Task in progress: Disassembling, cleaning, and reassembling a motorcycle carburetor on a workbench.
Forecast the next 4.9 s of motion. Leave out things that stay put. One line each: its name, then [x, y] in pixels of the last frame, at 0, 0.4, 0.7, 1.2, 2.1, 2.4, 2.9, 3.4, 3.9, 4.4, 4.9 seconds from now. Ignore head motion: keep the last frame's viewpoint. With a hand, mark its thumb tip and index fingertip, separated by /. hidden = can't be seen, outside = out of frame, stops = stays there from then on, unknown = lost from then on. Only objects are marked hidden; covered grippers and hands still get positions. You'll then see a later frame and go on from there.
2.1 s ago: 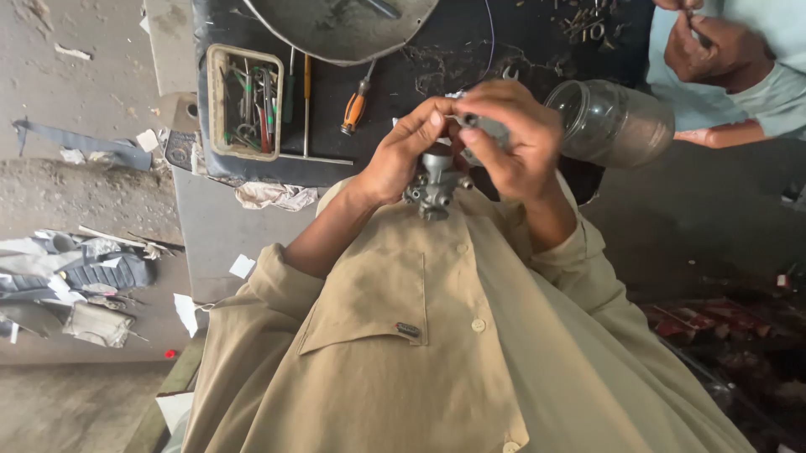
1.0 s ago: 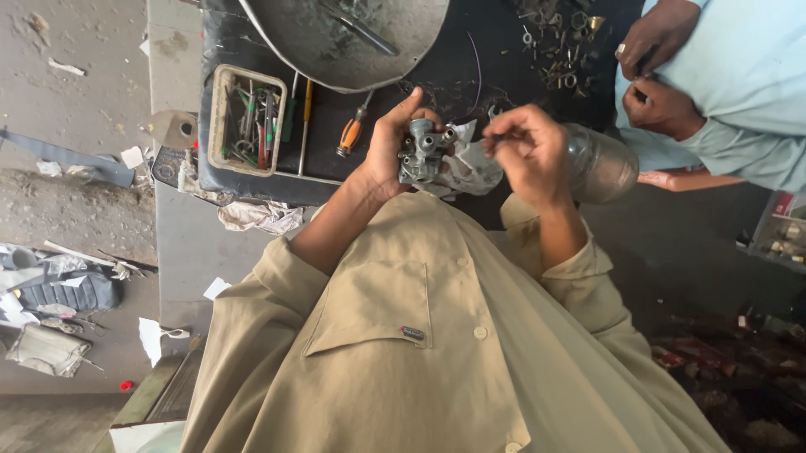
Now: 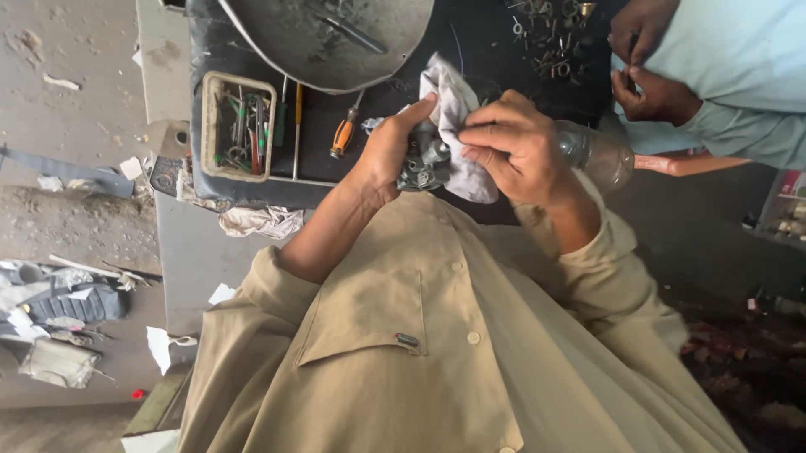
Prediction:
grey metal carburetor body: [426, 164] [429, 138] [416, 125] [406, 107] [429, 143] [440, 123] [413, 138] [436, 114] [437, 153] [448, 173] [455, 176]
white cleaning rag: [456, 128] [438, 118] [440, 153] [434, 159] [439, 123] [426, 188] [490, 163] [417, 183] [488, 164] [490, 158] [490, 158]
left hand: [430, 94]/[453, 114] [408, 84]/[412, 111] [431, 92]/[416, 95] [363, 61]/[388, 87] [400, 87]/[423, 118] [431, 112]/[429, 106] [349, 77]/[400, 112] [423, 101]/[423, 102] [383, 71]/[432, 118] [409, 85]/[453, 145] [413, 96]/[454, 144]
right hand: [459, 150]/[461, 135] [448, 132]/[450, 131] [453, 123]/[447, 131] [474, 139]/[463, 140] [439, 152]/[447, 141] [457, 112]/[453, 96] [548, 116]/[549, 109] [457, 122]/[451, 113] [497, 157]/[513, 142] [503, 175]/[498, 163] [479, 201]/[503, 189]

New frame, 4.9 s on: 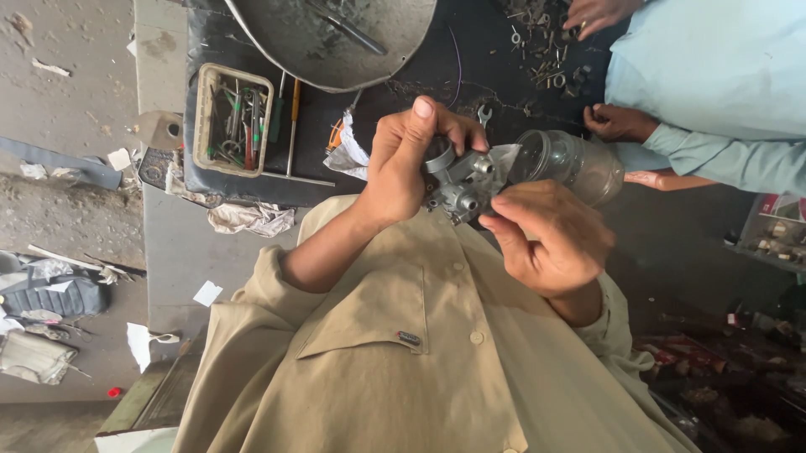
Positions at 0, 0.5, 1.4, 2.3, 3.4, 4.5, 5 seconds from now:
grey metal carburetor body: [458, 184] [458, 187] [461, 202] [468, 262] [471, 263] [454, 170] [432, 163]
small silver threaded fitting: hidden [476, 207] [473, 219] [480, 282] [483, 277] hidden hidden
left hand: [419, 103]/[458, 151] [434, 114]/[468, 148] [459, 150]/[445, 173] [463, 232]/[467, 237] [469, 229]/[470, 233] [444, 143]/[445, 148] [414, 131]/[419, 147]
right hand: [482, 210]/[507, 199] [478, 202]/[489, 203] [479, 216]/[486, 217] [479, 293]/[484, 280] [476, 288]/[485, 271] [454, 181]/[464, 177] [440, 175]/[441, 177]

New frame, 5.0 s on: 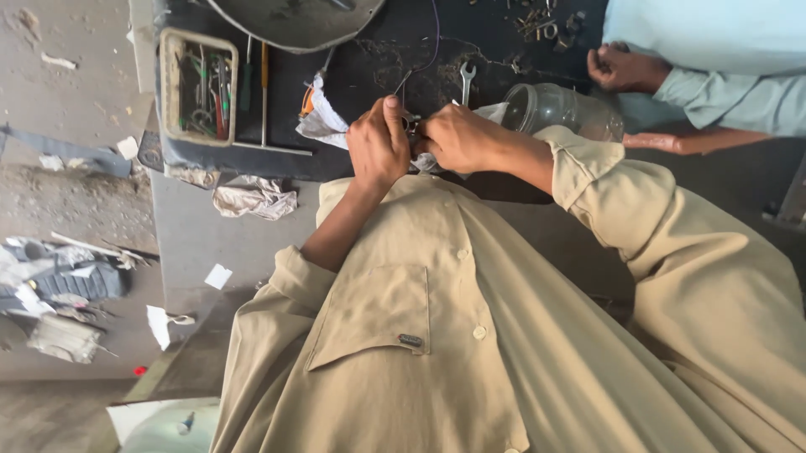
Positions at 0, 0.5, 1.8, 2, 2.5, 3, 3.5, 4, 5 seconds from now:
grey metal carburetor body: [412, 131] [409, 137] [413, 137] [410, 125] [408, 114] [412, 113] [419, 112] [416, 117] [407, 120]
left hand: [389, 96]/[400, 115] [367, 95]/[401, 115] [381, 83]/[403, 117] [381, 78]/[401, 115] [385, 71]/[404, 109] [384, 69]/[406, 104] [392, 64]/[416, 89] [379, 71]/[407, 97] [371, 52]/[406, 94]
right hand: [425, 144]/[426, 147] [422, 135]/[430, 134] [431, 147]/[432, 125] [420, 137]/[430, 137] [414, 124]/[431, 131] [418, 130]/[425, 121] [427, 123]/[432, 109] [459, 122]/[451, 111] [429, 128]/[428, 111]

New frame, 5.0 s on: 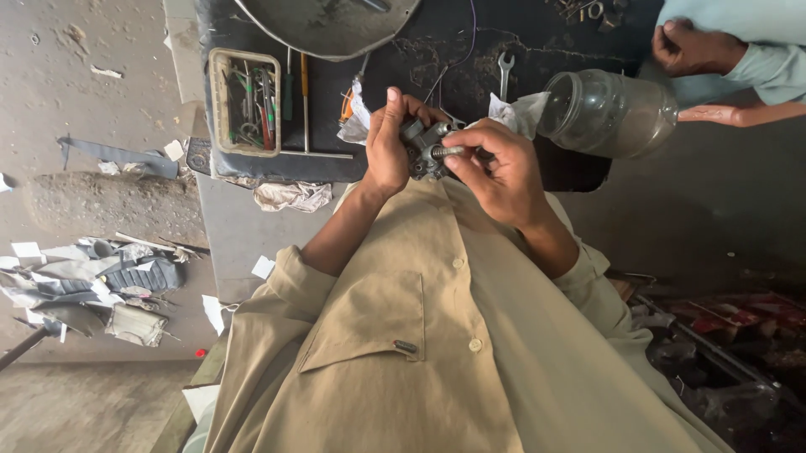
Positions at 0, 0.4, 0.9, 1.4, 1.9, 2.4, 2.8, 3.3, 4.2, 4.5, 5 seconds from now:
grey metal carburetor body: [426, 148] [423, 146] [423, 130] [428, 96] [436, 86] [414, 102] [419, 100] [431, 115] [438, 152] [436, 168] [414, 163]
small silver threaded fitting: [451, 151] [507, 126] [481, 105] [464, 91] [453, 82] stops
small brass plunger with spring: hidden hidden hidden hidden hidden hidden [504, 22] [473, 112] [487, 178] [460, 202] [439, 200]
left hand: [387, 88]/[424, 122] [391, 78]/[425, 122] [393, 46]/[426, 101] [386, 17]/[431, 76] [398, 8]/[439, 67] [371, 36]/[413, 83] [375, 30]/[415, 76] [387, 39]/[430, 85] [398, 56]/[446, 124] [412, 69]/[448, 152] [406, 68]/[435, 156]
right hand: [446, 161]/[445, 146] [517, 117]/[506, 116] [452, 91]/[458, 84] [447, 85]/[451, 73] [483, 50]/[488, 48] outside [514, 43]/[514, 32] [471, 125]/[482, 109] [497, 190]/[514, 165] [472, 218]/[488, 201] [458, 227]/[475, 213]

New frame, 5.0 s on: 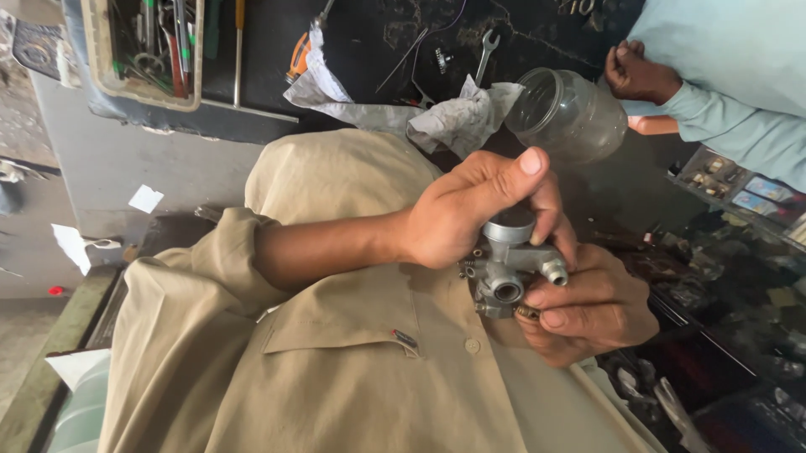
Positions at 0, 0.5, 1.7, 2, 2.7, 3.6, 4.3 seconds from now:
grey metal carburetor body: [508, 264] [501, 259] [500, 249] [507, 252] [504, 242] [533, 271] [525, 248]
small brass plunger with spring: [528, 312] [527, 307] [531, 281] [537, 284] [587, 260] [565, 315] hidden
left hand: [532, 149]/[521, 248] [525, 129]/[520, 236] [510, 118]/[519, 220] [518, 126]/[525, 224] [508, 131]/[522, 210] [544, 158]/[549, 234] [535, 166]/[529, 210]
right hand: [522, 324]/[553, 321] [517, 315]/[551, 312] [525, 279]/[576, 269] [536, 282]/[583, 271] [599, 272]/[595, 253] [570, 312]/[599, 319] [551, 283]/[552, 270]

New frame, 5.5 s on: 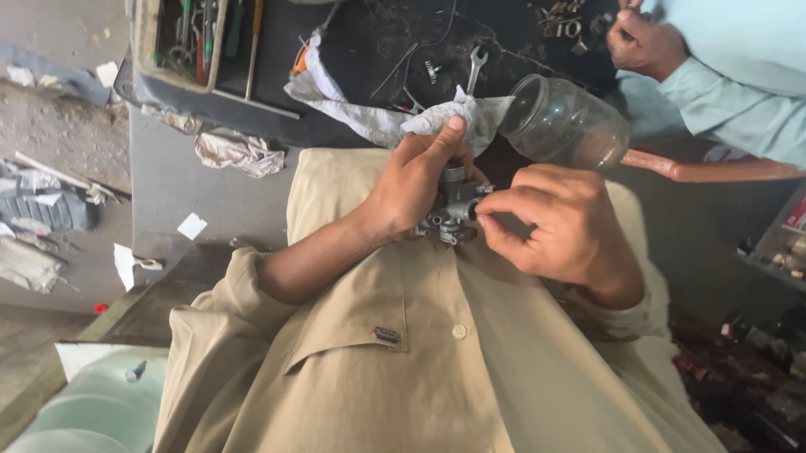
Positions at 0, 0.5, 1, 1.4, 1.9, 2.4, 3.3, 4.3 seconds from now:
grey metal carburetor body: [453, 205] [455, 209] [453, 197] [438, 188] [449, 197] [450, 196] [430, 164] [436, 162]
left hand: [455, 119]/[470, 183] [456, 121]/[462, 175] [445, 107]/[466, 171] [428, 109]/[448, 149] [441, 123]/[444, 165] [454, 119]/[444, 159] [416, 109]/[427, 134] [415, 102]/[439, 124]
right hand: [484, 211]/[490, 204] [483, 218]/[490, 215] [510, 181]/[512, 177] [470, 191]/[475, 177] [473, 207]/[479, 199] [468, 199]/[479, 192] [463, 167]/[466, 136] [526, 135]/[512, 141]

